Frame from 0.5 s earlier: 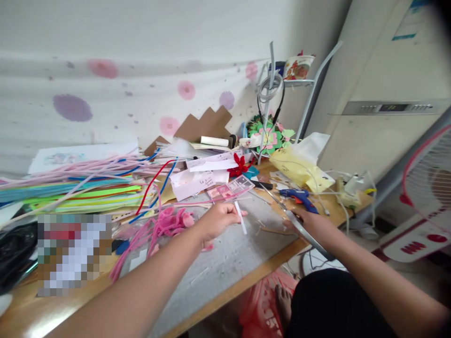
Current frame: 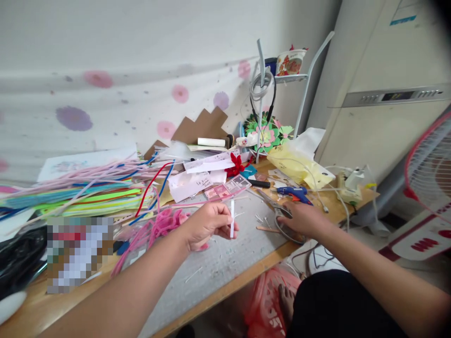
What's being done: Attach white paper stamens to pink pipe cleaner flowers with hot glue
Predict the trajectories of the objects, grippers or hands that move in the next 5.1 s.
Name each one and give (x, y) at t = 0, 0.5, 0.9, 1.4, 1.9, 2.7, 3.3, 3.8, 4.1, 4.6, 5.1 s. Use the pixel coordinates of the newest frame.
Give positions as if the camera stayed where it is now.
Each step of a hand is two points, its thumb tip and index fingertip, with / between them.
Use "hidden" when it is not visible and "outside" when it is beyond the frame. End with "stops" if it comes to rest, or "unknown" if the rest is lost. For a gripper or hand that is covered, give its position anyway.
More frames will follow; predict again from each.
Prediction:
large silver scissors with grey handles: (279, 211) (280, 213) (280, 213) (280, 213) (280, 213) (280, 213) (280, 213) (277, 211) (283, 210) (259, 246) (243, 257)
white paper strip: (233, 219) (223, 237) (226, 232) (217, 241) (216, 237) (216, 225) (215, 235) (218, 234) (211, 226) (211, 223) (208, 221)
left hand: (237, 220)/(229, 223) (222, 236)/(223, 239) (195, 256)/(199, 258) (190, 264)/(195, 270) (199, 260)/(202, 255) (216, 235)/(217, 241) (217, 237)/(216, 244) (215, 243)/(215, 249) (209, 236)/(209, 242) (208, 231)/(209, 236) (206, 226)/(206, 232)
right hand: (281, 217)/(285, 211) (223, 222)/(226, 225) (227, 218)/(232, 222) (220, 229)/(227, 233) (221, 223)/(227, 229) (230, 218)/(228, 220) (213, 239)/(215, 243) (279, 211)/(278, 208) (288, 213)/(288, 202) (258, 261)/(254, 250) (253, 273)/(245, 258)

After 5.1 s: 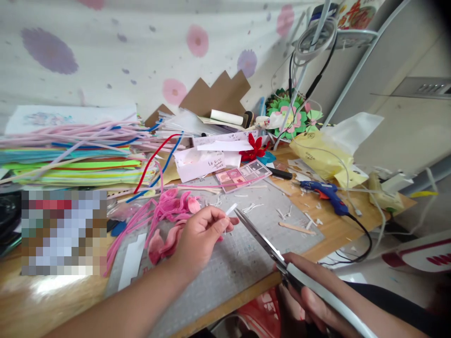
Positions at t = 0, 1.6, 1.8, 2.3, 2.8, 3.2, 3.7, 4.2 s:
large silver scissors with grey handles: (288, 269) (312, 208) (305, 206) stops
blue hot glue gun: (325, 192) (325, 192) (325, 192) (325, 192) (341, 179) (303, 227) stops
white paper strip: (230, 211) (230, 213) (230, 214) (233, 218) (230, 220) (231, 219) (230, 225) (231, 226)
left hand: (227, 218)/(227, 224) (226, 219)/(226, 226) (227, 220)/(227, 228) (228, 224)/(229, 233) (225, 226)/(227, 237) (226, 231)/(227, 240) (226, 237)/(229, 249) (226, 236)/(230, 250)
right hand: (301, 292)/(275, 262) (311, 214)/(311, 206) (307, 213)/(310, 204) (311, 205)/(316, 207) (338, 193)/(336, 197) (288, 246)/(286, 237) (287, 252)/(289, 254) (288, 251)/(292, 253)

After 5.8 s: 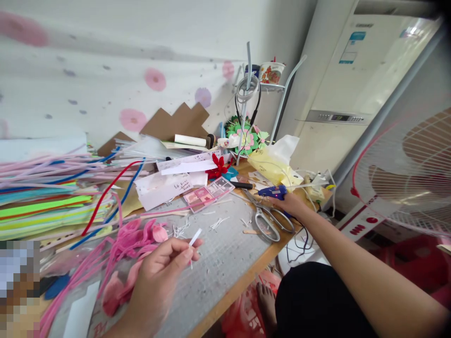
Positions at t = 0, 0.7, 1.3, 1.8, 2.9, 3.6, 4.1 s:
blue hot glue gun: (273, 192) (271, 196) (269, 200) stops
white paper strip: (195, 238) (190, 236) (180, 232) (177, 230) (179, 245) (185, 251) (181, 270)
thin white paper sliver: (192, 265) (190, 262) hidden hidden (197, 241) (200, 236) (190, 241)
left hand: (191, 249)/(192, 259) (187, 248)/(190, 254) (182, 243)/(185, 246) (182, 242)/(185, 243) (187, 242)/(177, 249) (189, 239)/(192, 246) (187, 253)/(189, 273)
right hand: (274, 198)/(275, 195) (247, 206)/(246, 209) (185, 253)/(193, 243) (175, 250)/(192, 242) (199, 239)/(204, 242) (206, 236)/(208, 237) (200, 240)/(197, 243)

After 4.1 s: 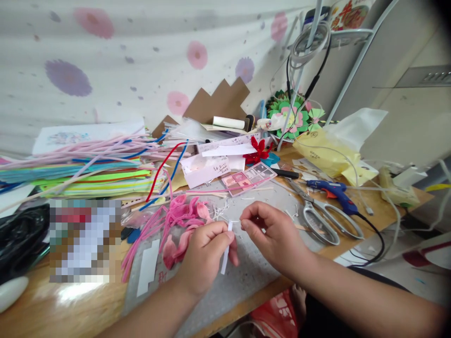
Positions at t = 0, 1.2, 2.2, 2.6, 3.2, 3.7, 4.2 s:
white paper strip: (227, 248) (237, 236) (237, 247) (236, 246) (237, 242) (238, 238) (238, 238)
thin white paper sliver: (236, 222) hidden hidden hidden hidden hidden (245, 247)
left hand: (232, 232)/(235, 253) (231, 246)/(223, 264) (234, 252)/(221, 268) (232, 255)/(220, 262) (236, 248)/(227, 260) (239, 235)/(239, 247) (238, 237)/(234, 248)
right hand: (246, 222)/(244, 226) (237, 241)/(239, 237) (241, 244)/(240, 246) (241, 244)/(241, 248) (246, 238)/(244, 244) (249, 235)/(244, 239) (256, 208)/(258, 214)

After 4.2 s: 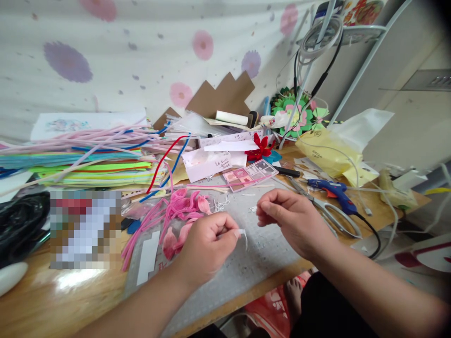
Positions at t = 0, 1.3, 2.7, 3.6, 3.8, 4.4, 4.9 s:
right hand: (259, 203)/(261, 209) (254, 237)/(253, 234) (267, 212)/(274, 229) (265, 220)/(269, 228) (269, 224)/(272, 227) (275, 222)/(278, 221) (273, 220)/(280, 229)

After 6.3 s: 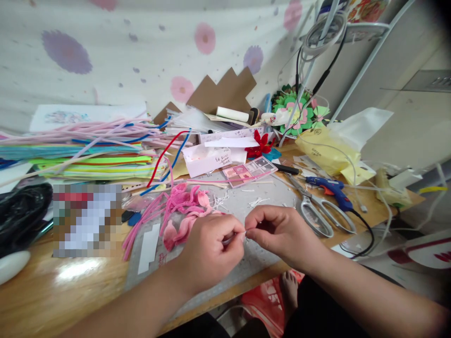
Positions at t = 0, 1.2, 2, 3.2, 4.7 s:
white paper strip: (244, 233) (245, 230) (224, 205) (239, 228) (257, 212)
left hand: (238, 232)/(243, 246) (241, 231)/(240, 245) (239, 217)/(240, 224) (240, 232)/(237, 238) (246, 224)/(246, 225)
right hand: (248, 233)/(249, 235) (248, 232)/(248, 233) (247, 219)/(248, 218) (243, 230)/(242, 236) (246, 222)/(252, 224)

